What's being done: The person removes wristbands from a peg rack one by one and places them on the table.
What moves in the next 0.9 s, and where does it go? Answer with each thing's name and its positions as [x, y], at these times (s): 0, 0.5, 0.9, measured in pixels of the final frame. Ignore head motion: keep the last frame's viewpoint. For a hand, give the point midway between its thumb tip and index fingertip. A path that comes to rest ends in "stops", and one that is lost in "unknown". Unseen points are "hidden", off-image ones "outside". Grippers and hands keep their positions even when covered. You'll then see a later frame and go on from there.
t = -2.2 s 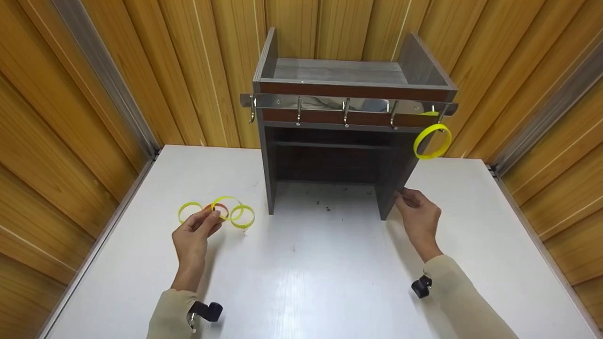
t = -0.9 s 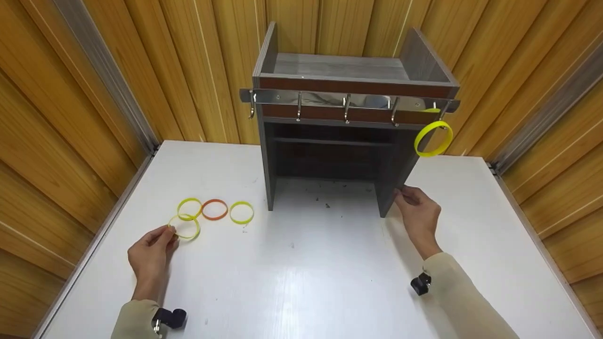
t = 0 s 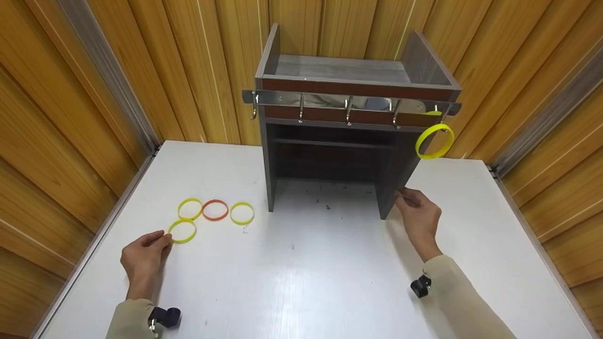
left hand: [172, 239] [189, 219] [219, 207]

